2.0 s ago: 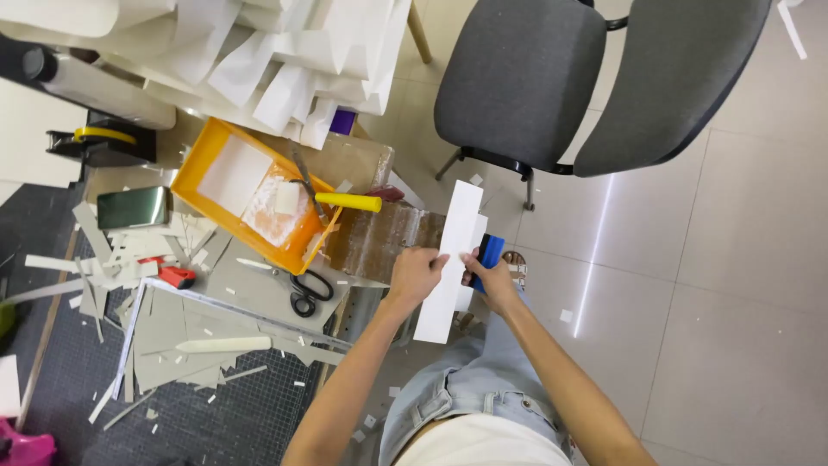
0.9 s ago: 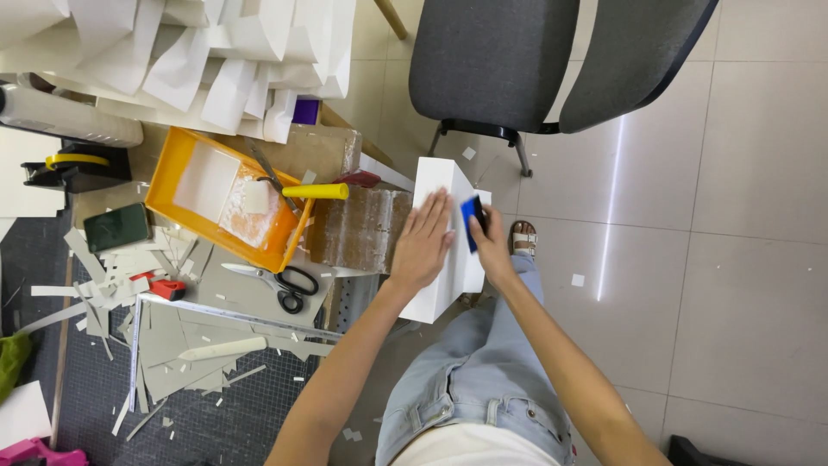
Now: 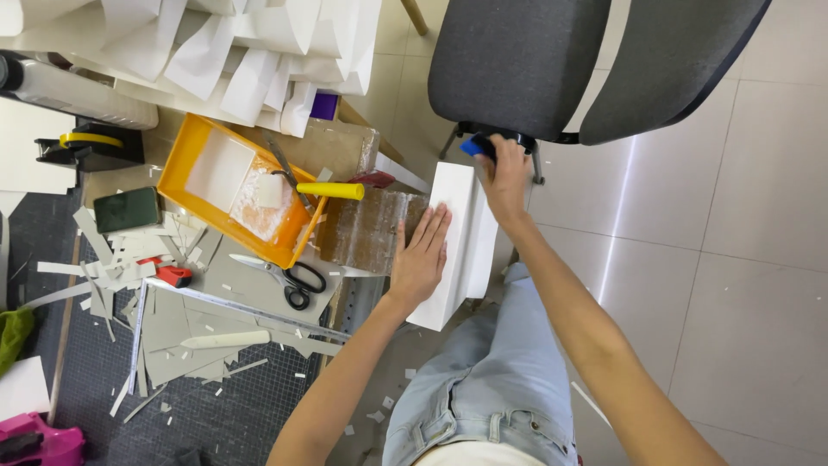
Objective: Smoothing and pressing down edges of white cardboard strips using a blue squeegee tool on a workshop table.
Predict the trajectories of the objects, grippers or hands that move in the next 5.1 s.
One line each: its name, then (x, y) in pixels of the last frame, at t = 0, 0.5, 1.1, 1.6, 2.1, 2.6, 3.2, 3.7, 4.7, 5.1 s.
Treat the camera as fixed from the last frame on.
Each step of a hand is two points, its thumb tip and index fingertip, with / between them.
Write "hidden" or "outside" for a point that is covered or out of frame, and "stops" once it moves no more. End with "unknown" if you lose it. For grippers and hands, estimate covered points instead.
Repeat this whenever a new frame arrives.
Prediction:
white folded cardboard piece: (450, 246) (446, 245) (442, 247) (445, 204) (442, 203) (439, 213) stops
blue squeegee: (479, 148) (452, 232) (455, 219) (439, 256) (435, 267) (449, 206) (451, 212) (431, 251) (433, 275) (440, 248)
left hand: (444, 244)/(451, 213) (435, 241)/(444, 212) (447, 333)/(439, 302) (454, 290)/(415, 253) (452, 289)/(399, 255) (451, 289)/(394, 256) (455, 290)/(404, 254) (455, 285)/(400, 255) (455, 291)/(393, 257) (456, 290)/(388, 258)
right hand: (476, 156)/(489, 137) (466, 242)/(453, 226) (462, 227)/(454, 206) (457, 262)/(434, 248) (451, 275)/(431, 261) (467, 208)/(446, 195) (458, 212)/(445, 206) (432, 248)/(427, 246) (449, 278)/(428, 263) (452, 254)/(434, 233)

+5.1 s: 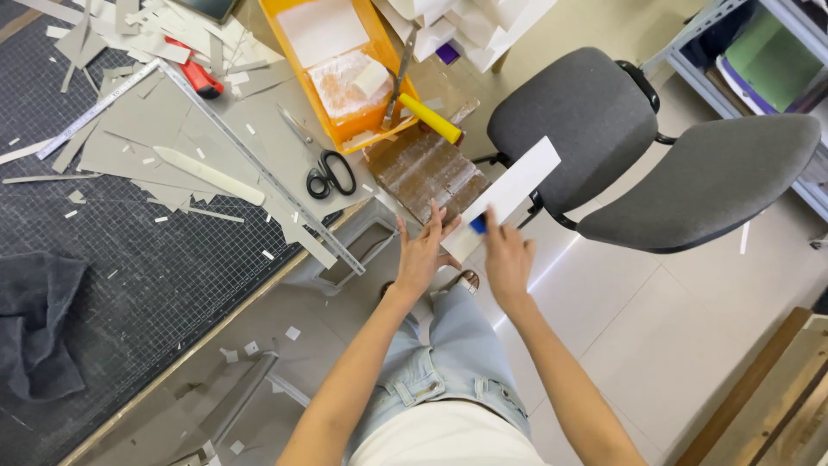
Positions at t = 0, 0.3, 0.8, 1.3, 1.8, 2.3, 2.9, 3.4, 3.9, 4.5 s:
white folded cardboard piece: (499, 199) (501, 201) (501, 200) (502, 200) (502, 200) (506, 198) (506, 200) (482, 215) (449, 251) (448, 252)
blue squeegee: (481, 224) (481, 226) (486, 227) (490, 233) (476, 237) (466, 239) (524, 187) (464, 251) (469, 276) (484, 222)
left hand: (465, 266)/(437, 203) (465, 265)/(438, 204) (464, 265)/(440, 203) (465, 265)/(442, 204) (465, 266)/(442, 204) (465, 266)/(444, 204) (465, 265)/(447, 205) (473, 212)/(474, 174) (506, 216)/(507, 205) (496, 200)/(510, 203)
right hand: (486, 235)/(488, 209) (485, 237)/(489, 211) (489, 238)/(495, 211) (493, 245)/(497, 220) (483, 248)/(480, 225) (475, 255)/(467, 233) (533, 201)/(528, 176) (482, 215)/(495, 216) (476, 262)/(477, 256) (485, 226)/(490, 225)

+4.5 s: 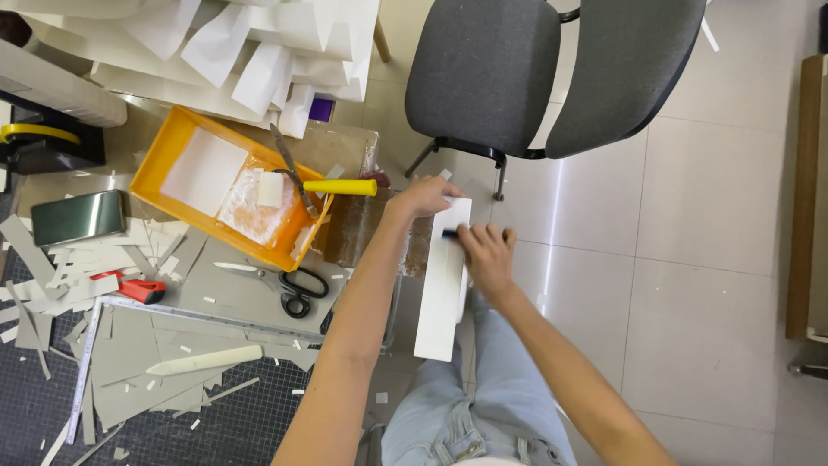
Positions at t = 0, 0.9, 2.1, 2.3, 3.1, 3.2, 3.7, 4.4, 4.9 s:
white folded cardboard piece: (442, 278) (442, 277) (463, 274) (456, 272) (465, 273) (465, 272) (467, 268) (470, 218) (466, 208)
blue squeegee: (453, 234) (455, 234) (463, 182) (480, 220) (446, 248) (443, 264) (445, 201) (450, 206) (441, 257)
left hand: (450, 205)/(464, 197) (436, 203)/(465, 202) (459, 196)/(456, 164) (478, 235)/(478, 203) (452, 258)/(432, 232) (450, 276)/(430, 250) (452, 213)/(429, 188) (455, 219)/(435, 191) (446, 270)/(426, 242)
right hand: (455, 237)/(459, 233) (457, 238)/(458, 234) (465, 249)/(472, 224) (464, 243)/(465, 224) (468, 249)/(477, 222) (470, 249)/(478, 222) (467, 245)/(482, 211) (455, 309)/(464, 232) (454, 293)/(467, 222)

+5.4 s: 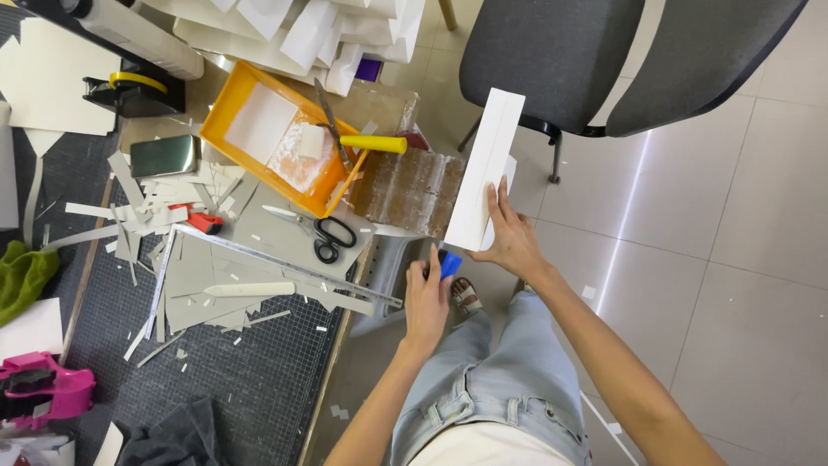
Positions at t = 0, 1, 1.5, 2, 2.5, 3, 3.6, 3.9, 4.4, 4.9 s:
white folded cardboard piece: (485, 170) (493, 167) (491, 166) (490, 163) (489, 156) (493, 151) (498, 149) (497, 149) (497, 156) (487, 162)
blue squeegee: (448, 265) (507, 226) (504, 224) (509, 203) (530, 123) (544, 72) (550, 64) (541, 93) (544, 121) (489, 266)
left hand: (449, 280)/(433, 249) (503, 193)/(504, 161) (500, 190)/(500, 160) (487, 189)/(492, 158) (508, 189)/(496, 153) (497, 187)/(499, 150) (498, 185)/(500, 146) (498, 185)/(500, 147) (497, 183)/(495, 154) (493, 186)/(491, 166)
right hand: (466, 253)/(491, 184) (499, 225)/(501, 227) (493, 225)/(500, 223) (500, 203)/(504, 201) (519, 126)/(524, 126) (536, 74)/(546, 69) (560, 57)/(554, 53) (551, 85)/(544, 80) (546, 123)/(547, 132) (493, 272)/(499, 266)

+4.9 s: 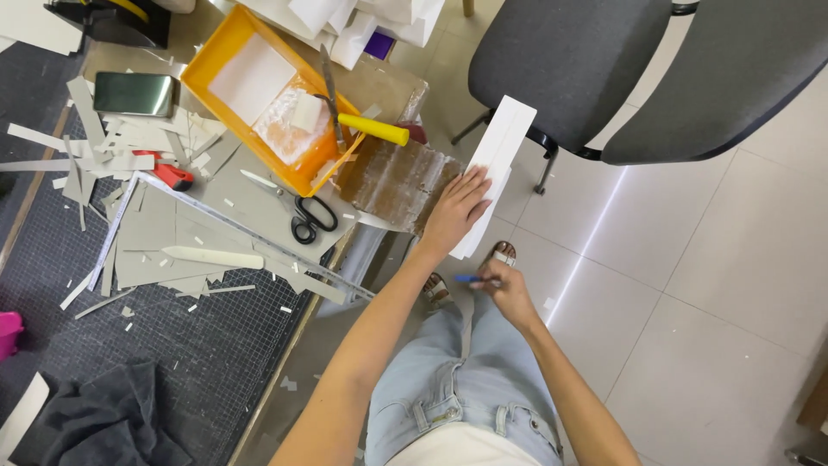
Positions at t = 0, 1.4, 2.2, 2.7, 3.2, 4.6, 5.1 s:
white folded cardboard piece: (490, 176) (491, 241) (470, 211) stops
blue squeegee: (471, 278) hidden (511, 216) (509, 211) hidden (533, 147) (512, 205)
left hand: (492, 201)/(494, 181) (506, 132)/(492, 124) (479, 206)/(466, 205) (466, 204)/(450, 177) (544, 235)/(538, 201) (472, 222)/(483, 188) (476, 222)/(485, 188)
right hand: (474, 284)/(481, 280) (496, 230)/(506, 210) (487, 200)/(494, 206) (474, 206)/(501, 198) (458, 261)/(480, 243) (527, 144)/(548, 137) (505, 207)/(529, 192)

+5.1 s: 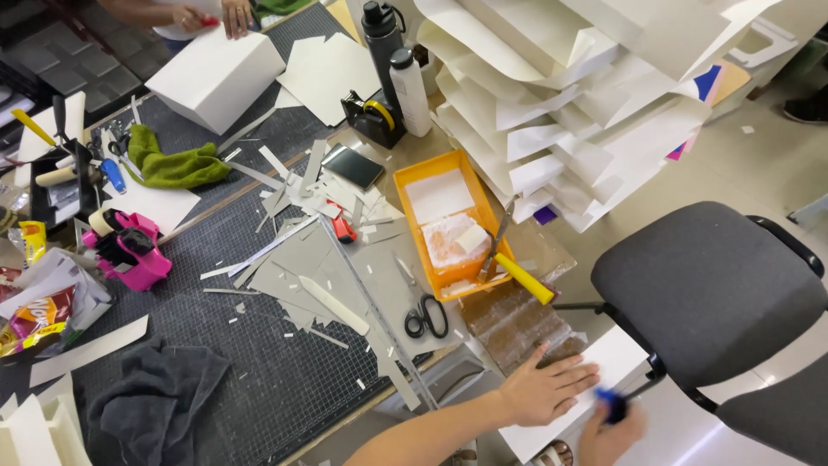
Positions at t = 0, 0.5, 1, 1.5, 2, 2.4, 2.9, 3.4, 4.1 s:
white folded cardboard piece: (576, 392) (575, 395) (576, 388) (580, 386) (608, 367) stops
blue squeegee: (612, 405) (577, 428) (595, 382) (619, 360) (587, 384) (601, 384) (556, 412) (598, 360) (562, 389)
left hand: (576, 402)/(598, 376) (579, 402)/(601, 377) (550, 395)/(571, 374) (527, 453)/(552, 427) (554, 430)/(553, 376) (554, 430)/(546, 369) (554, 431)/(545, 370) (552, 431)/(543, 374) (552, 429)/(538, 372)
right hand: (604, 403)/(635, 402) (576, 425)/(599, 415) (604, 402)/(599, 380) (622, 371)/(625, 349) (597, 397)/(589, 376) (609, 399)/(611, 376) (565, 426)/(555, 398) (606, 363)/(600, 347) (565, 383)/(555, 379)

